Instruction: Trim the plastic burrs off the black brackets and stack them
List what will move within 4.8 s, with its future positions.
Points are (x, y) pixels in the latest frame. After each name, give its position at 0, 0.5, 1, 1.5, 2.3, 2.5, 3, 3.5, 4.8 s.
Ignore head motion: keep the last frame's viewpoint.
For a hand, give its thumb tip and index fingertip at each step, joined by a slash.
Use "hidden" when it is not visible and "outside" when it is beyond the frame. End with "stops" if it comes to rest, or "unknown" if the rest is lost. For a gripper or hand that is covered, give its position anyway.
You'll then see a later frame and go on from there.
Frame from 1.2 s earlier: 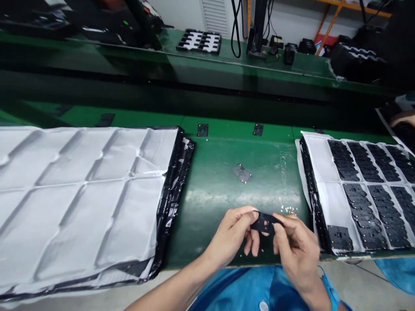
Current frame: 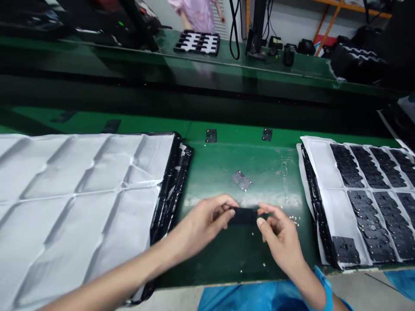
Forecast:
black plastic bracket: (245, 216) (223, 181) (240, 181) (242, 183) stops
black plastic bracket: (211, 136) (211, 136) (211, 136) (211, 136) (247, 140) (232, 206) (316, 240) (313, 215) (300, 208)
pile of pale plastic burrs: (293, 221) (293, 221) (293, 221) (293, 221) (293, 221) (296, 221) (302, 219) (310, 206) (307, 207)
left hand: (237, 211)/(237, 213) (223, 177)/(222, 178) (237, 178)/(237, 176) (240, 177)/(246, 173) (240, 142)/(238, 142) (230, 198)/(229, 195) (290, 222)/(292, 222) (296, 210)/(303, 213) (295, 208)/(310, 201)
right hand: (260, 216)/(257, 206) (251, 189)/(247, 177) (258, 205)/(242, 194) (272, 219)/(253, 206) (234, 286)/(234, 247) (268, 241)/(275, 213) (307, 248)/(307, 227) (300, 235)/(312, 213) (317, 219)/(322, 197)

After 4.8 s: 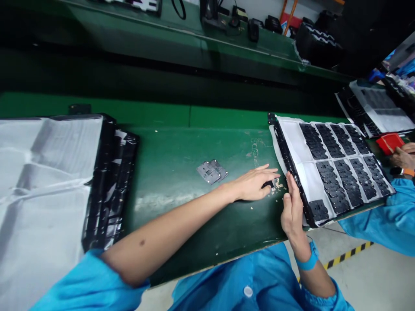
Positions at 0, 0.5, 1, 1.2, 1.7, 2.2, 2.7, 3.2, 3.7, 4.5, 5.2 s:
black plastic bracket: (268, 184) (250, 182) (247, 190) (261, 182) (254, 203) (241, 201) (238, 209) (245, 208) (243, 197) (247, 196) (254, 197)
pile of pale plastic burrs: (278, 185) (261, 188) stops
left hand: (267, 187)/(281, 179) (256, 182)/(265, 172) (251, 189)/(248, 192) (261, 180)/(257, 182) (258, 202)/(254, 209) (248, 210)/(240, 217) (239, 215)/(240, 222) (241, 214)/(237, 229) (237, 208)/(232, 221) (242, 204)/(238, 214) (241, 195)/(240, 210)
right hand: (287, 193)/(290, 173) (276, 198)/(279, 176) (267, 196)/(268, 175) (272, 204)/(261, 197) (261, 208)/(256, 207) (248, 199)/(243, 203) (248, 202)/(240, 198) (255, 198)/(246, 208) (248, 193)/(240, 201) (255, 202)/(246, 199) (259, 199)/(261, 217)

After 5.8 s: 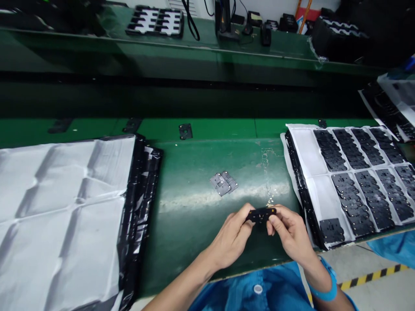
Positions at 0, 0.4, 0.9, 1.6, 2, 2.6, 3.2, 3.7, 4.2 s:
black plastic bracket: (261, 215) (264, 206) (259, 211) (258, 218) (255, 219) (253, 221) (249, 228) (230, 226) (209, 212)
left hand: (250, 219)/(253, 226) (242, 215)/(255, 205) (254, 213)/(260, 212) (256, 218)/(260, 226) (249, 214)/(256, 224) (246, 215)/(255, 226) (245, 224)/(251, 234) (222, 224)/(228, 222) (202, 214)/(208, 210)
right hand: (270, 214)/(268, 227) (274, 208)/(268, 198) (271, 208)/(263, 204) (271, 210)/(263, 215) (266, 212)/(260, 216) (264, 215)/(256, 217) (259, 216)/(253, 221) (242, 214)/(239, 211) (222, 214)/(224, 197)

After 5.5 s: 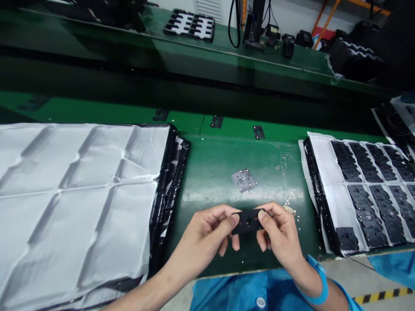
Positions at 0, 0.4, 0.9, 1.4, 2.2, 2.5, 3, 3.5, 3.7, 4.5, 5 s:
black plastic bracket: (241, 181) (241, 181) (241, 181) (236, 188) (239, 189) (239, 187) stops
black plastic bracket: (248, 221) (242, 203) (241, 177) (240, 181) (240, 180) stops
black plastic bracket: (217, 122) (217, 122) (217, 122) (217, 122) (217, 122) (217, 122) (217, 122) (264, 124) (286, 142) (353, 239) (333, 239)
black plastic bracket: (249, 179) (249, 179) (249, 179) (243, 186) (238, 192) stops
left hand: (243, 215)/(243, 226) (235, 201)/(235, 208) (234, 179)/(240, 168) (231, 185)/(237, 175) (231, 183)/(236, 180) (233, 181)/(239, 180) (235, 161)/(236, 157) (255, 130)/(247, 125) (258, 146)/(256, 144) (272, 230)/(274, 241) (269, 230)/(270, 243)
right hand: (259, 208)/(255, 219) (256, 202)/(253, 201) (243, 193)/(241, 173) (246, 191)/(240, 173) (249, 188)/(243, 178) (248, 187)/(244, 174) (249, 188)/(244, 172) (255, 217)/(251, 207) (271, 219)/(266, 206) (290, 222)/(275, 223) (285, 219)/(272, 224)

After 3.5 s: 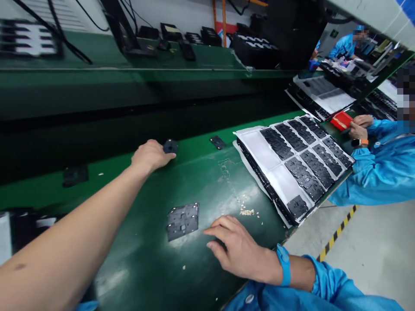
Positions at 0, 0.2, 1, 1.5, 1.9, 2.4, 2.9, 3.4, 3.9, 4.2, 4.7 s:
black plastic bracket: (171, 147) (191, 161) (180, 293) (165, 305) (180, 283) (167, 289) (183, 272) (189, 266) (201, 251) (187, 263) (175, 277)
left hand: (179, 150)/(167, 149) (186, 168)/(184, 166) (222, 252)/(230, 260) (220, 254)/(228, 264) (222, 244)/(229, 255) (214, 234)/(218, 253) (218, 234)/(222, 248) (218, 230)/(221, 247) (225, 234)/(230, 234) (220, 228)/(230, 222) (219, 229)/(231, 228)
right hand: (210, 245)/(200, 239) (227, 236)/(216, 227) (236, 233)/(226, 241) (234, 231)/(225, 244) (238, 230)/(227, 235) (238, 231)/(234, 246) (239, 226)/(233, 238) (240, 227)/(233, 237) (244, 218)/(234, 222) (242, 223)/(231, 217) (240, 223)/(231, 217)

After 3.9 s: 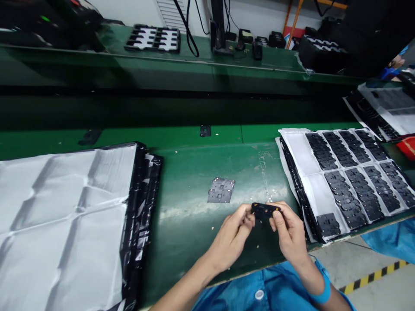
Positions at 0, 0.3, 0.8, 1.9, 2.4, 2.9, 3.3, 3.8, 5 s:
black plastic bracket: (265, 212) (259, 213) (258, 216) (252, 218) (250, 219) (250, 222) (252, 224) (251, 224) (255, 223)
left hand: (252, 218)/(256, 219) (251, 210)/(258, 209) (250, 210)/(258, 214) (246, 210)/(251, 220) (243, 212)/(250, 220) (241, 214)/(248, 223) (243, 218)/(248, 229) (243, 218)/(249, 228) (235, 225)/(251, 205)
right hand: (273, 211)/(263, 210) (270, 214)/(261, 205) (268, 213)/(260, 204) (262, 218)/(253, 212) (261, 218)/(252, 211) (259, 225)/(249, 218) (259, 220)/(253, 217) (260, 217)/(253, 219) (268, 213)/(259, 216)

